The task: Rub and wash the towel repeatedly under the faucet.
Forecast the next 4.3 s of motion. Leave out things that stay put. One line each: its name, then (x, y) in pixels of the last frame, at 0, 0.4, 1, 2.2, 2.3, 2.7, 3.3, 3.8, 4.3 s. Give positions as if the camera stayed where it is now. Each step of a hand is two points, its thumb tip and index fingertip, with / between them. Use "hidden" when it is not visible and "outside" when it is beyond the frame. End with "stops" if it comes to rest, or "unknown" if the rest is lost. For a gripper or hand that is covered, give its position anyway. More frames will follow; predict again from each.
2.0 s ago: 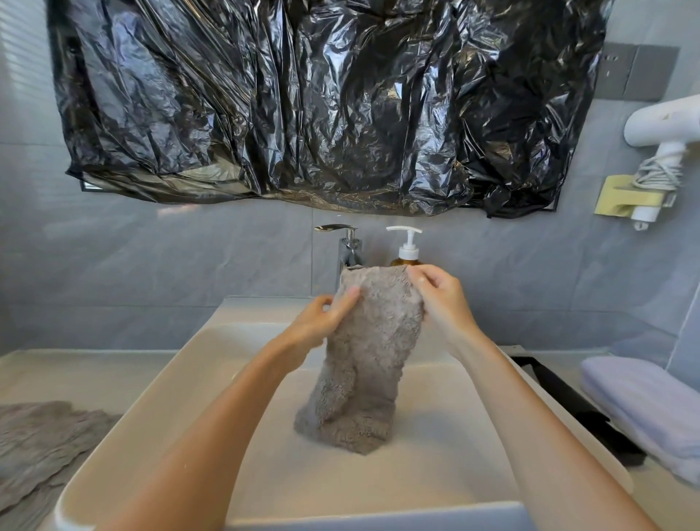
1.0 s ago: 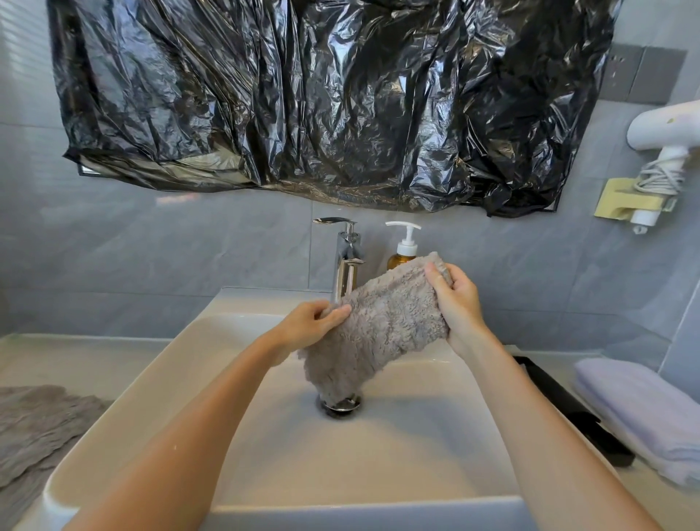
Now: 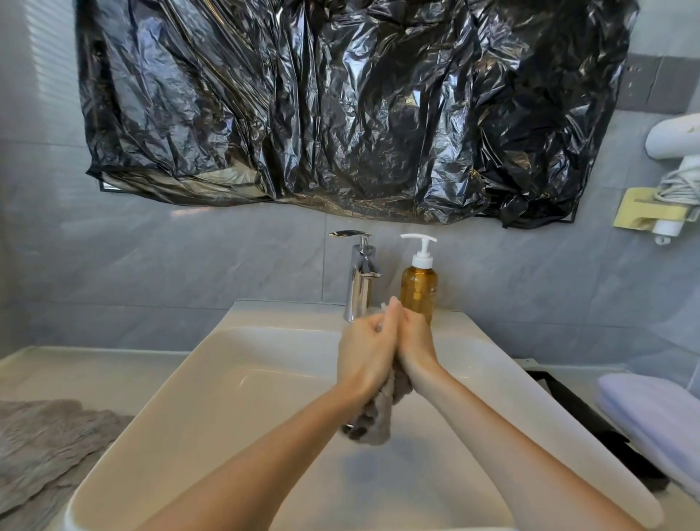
small gray towel: (383, 396) (376, 372) (381, 378) (386, 373) (379, 374) (380, 375) (393, 337) (401, 330) (399, 375)
left hand: (391, 297)/(389, 344) (363, 287)/(376, 326) (364, 298)/(384, 328) (379, 285)/(394, 320) (370, 284)/(383, 316) (367, 299)/(380, 323) (368, 300)/(365, 320) (357, 296)/(355, 311) (391, 292)/(410, 318)
right hand: (384, 297)/(364, 323) (380, 298)/(363, 322) (378, 299)/(357, 317) (388, 296)/(373, 314) (376, 299)/(363, 322) (379, 300)/(362, 313) (445, 280)/(435, 303) (490, 278)/(482, 306) (406, 291)/(397, 312)

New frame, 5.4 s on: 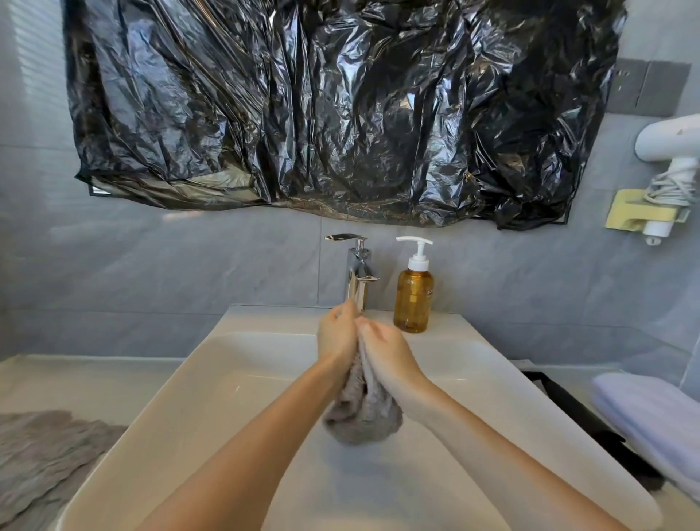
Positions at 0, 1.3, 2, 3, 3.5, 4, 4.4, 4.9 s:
small gray towel: (363, 392) (371, 396) (375, 359) (399, 344) (380, 372) (380, 387) (383, 388) (385, 382)
left hand: (352, 301)/(359, 321) (363, 294)/(382, 321) (365, 279)/(378, 314) (364, 308)/(359, 319) (384, 295)/(385, 316) (368, 303)/(386, 312) (375, 297)/(393, 314) (376, 288)/(388, 292)
right hand: (361, 320)/(346, 337) (373, 297)/(365, 326) (394, 289)/(389, 314) (473, 280)/(466, 306) (391, 295)/(390, 316) (385, 301)/(376, 323) (392, 292)/(380, 315) (394, 291)/(381, 313)

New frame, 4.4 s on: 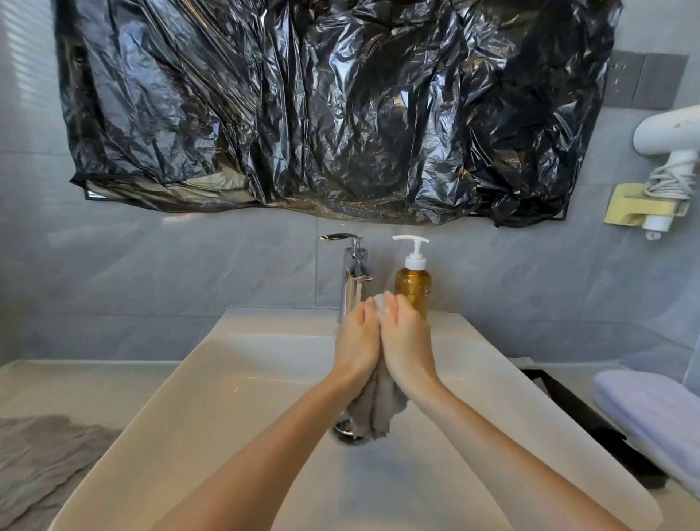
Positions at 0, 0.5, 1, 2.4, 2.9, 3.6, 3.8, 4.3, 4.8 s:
small gray towel: (380, 389) (382, 382) (377, 383) (395, 353) (391, 341) (365, 398) (351, 401) (362, 400) (362, 400)
left hand: (370, 296)/(389, 314) (371, 287)/(384, 291) (353, 289)/(382, 311) (399, 310)/(400, 312) (327, 318)/(326, 310) (344, 304)/(362, 325) (325, 299)/(343, 319) (344, 292)/(356, 312) (339, 283)/(351, 306)
right hand: (387, 291)/(376, 315) (389, 291)/(377, 313) (372, 302)/(360, 325) (410, 281)/(393, 291) (469, 271)/(457, 288) (365, 306)/(360, 328) (353, 314)/(352, 336) (364, 304)/(361, 326) (361, 303)/(359, 323)

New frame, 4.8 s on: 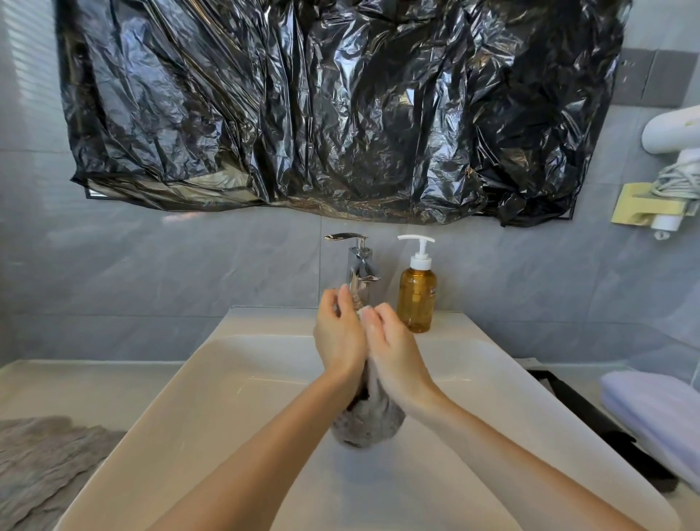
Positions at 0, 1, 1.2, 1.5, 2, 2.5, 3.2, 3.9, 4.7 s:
small gray towel: (369, 403) (385, 375) (413, 347) (402, 334) (372, 389) (386, 392) (372, 385) (368, 370) (396, 318)
left hand: (345, 283)/(357, 307) (362, 284)/(362, 302) (395, 330)/(366, 317) (342, 315)/(332, 321) (337, 304)/(337, 316) (352, 297)/(350, 308) (337, 294)/(334, 309) (343, 292)/(339, 306) (356, 323)/(338, 313)
right hand: (368, 303)/(365, 324) (392, 294)/(387, 313) (429, 275)/(429, 286) (465, 278)/(464, 290) (365, 298)/(366, 319) (377, 300)/(377, 318) (356, 307)/(357, 327) (367, 299)/(365, 311) (453, 282)/(460, 277)

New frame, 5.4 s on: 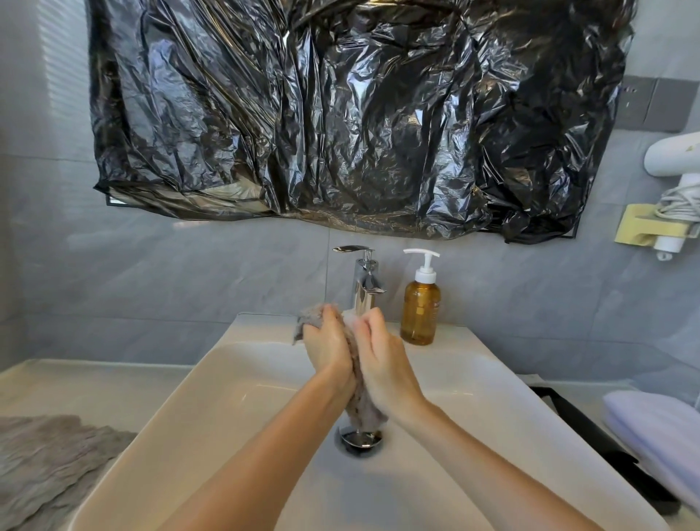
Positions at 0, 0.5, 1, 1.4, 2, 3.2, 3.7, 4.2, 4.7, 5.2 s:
small gray towel: (359, 383) (354, 391) (348, 392) (364, 384) (359, 384) (401, 340) (346, 386) (374, 405) (384, 399) (367, 400)
left hand: (332, 308)/(343, 320) (332, 299)/(328, 313) (325, 291)/(324, 300) (335, 284)/(339, 285) (337, 289)/(325, 293) (386, 314)/(390, 326) (333, 301)/(344, 322) (348, 302)/(372, 329) (360, 302)/(383, 329) (339, 308)/(361, 330)
right hand: (357, 314)/(360, 337) (353, 322)/(354, 348) (351, 325)/(351, 349) (371, 310)/(369, 333) (352, 319)/(354, 340) (445, 284)/(451, 285) (344, 338)/(358, 354) (377, 316)/(360, 337) (372, 316)/(357, 335) (361, 317)/(344, 329)

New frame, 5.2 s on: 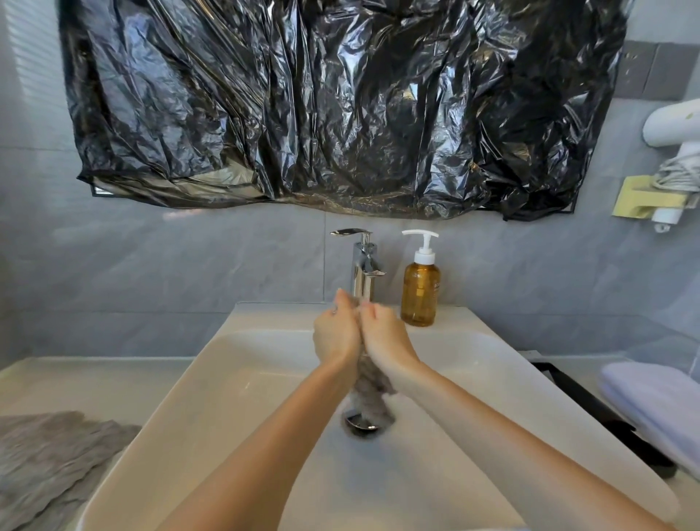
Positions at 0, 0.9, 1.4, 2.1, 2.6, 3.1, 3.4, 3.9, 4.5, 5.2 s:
small gray towel: (371, 383) (353, 339) (355, 330) (370, 388) (366, 385) (375, 378) (366, 385) (381, 351) (379, 362) (375, 377)
left hand: (339, 293)/(362, 314) (357, 285)/(358, 294) (322, 281)/(328, 302) (345, 290)/(364, 321) (337, 297)/(356, 320) (343, 292)/(361, 317) (342, 291)/(360, 317) (383, 302)/(380, 295) (385, 308)/(381, 317) (380, 307)/(379, 320)
right hand: (362, 301)/(345, 314) (412, 295)/(401, 334) (407, 299)/(404, 314) (364, 315)/(353, 340) (362, 318)/(347, 342) (367, 318)/(356, 342) (360, 319)/(347, 344) (384, 293)/(400, 295) (404, 313)/(402, 310) (386, 318)/(370, 329)

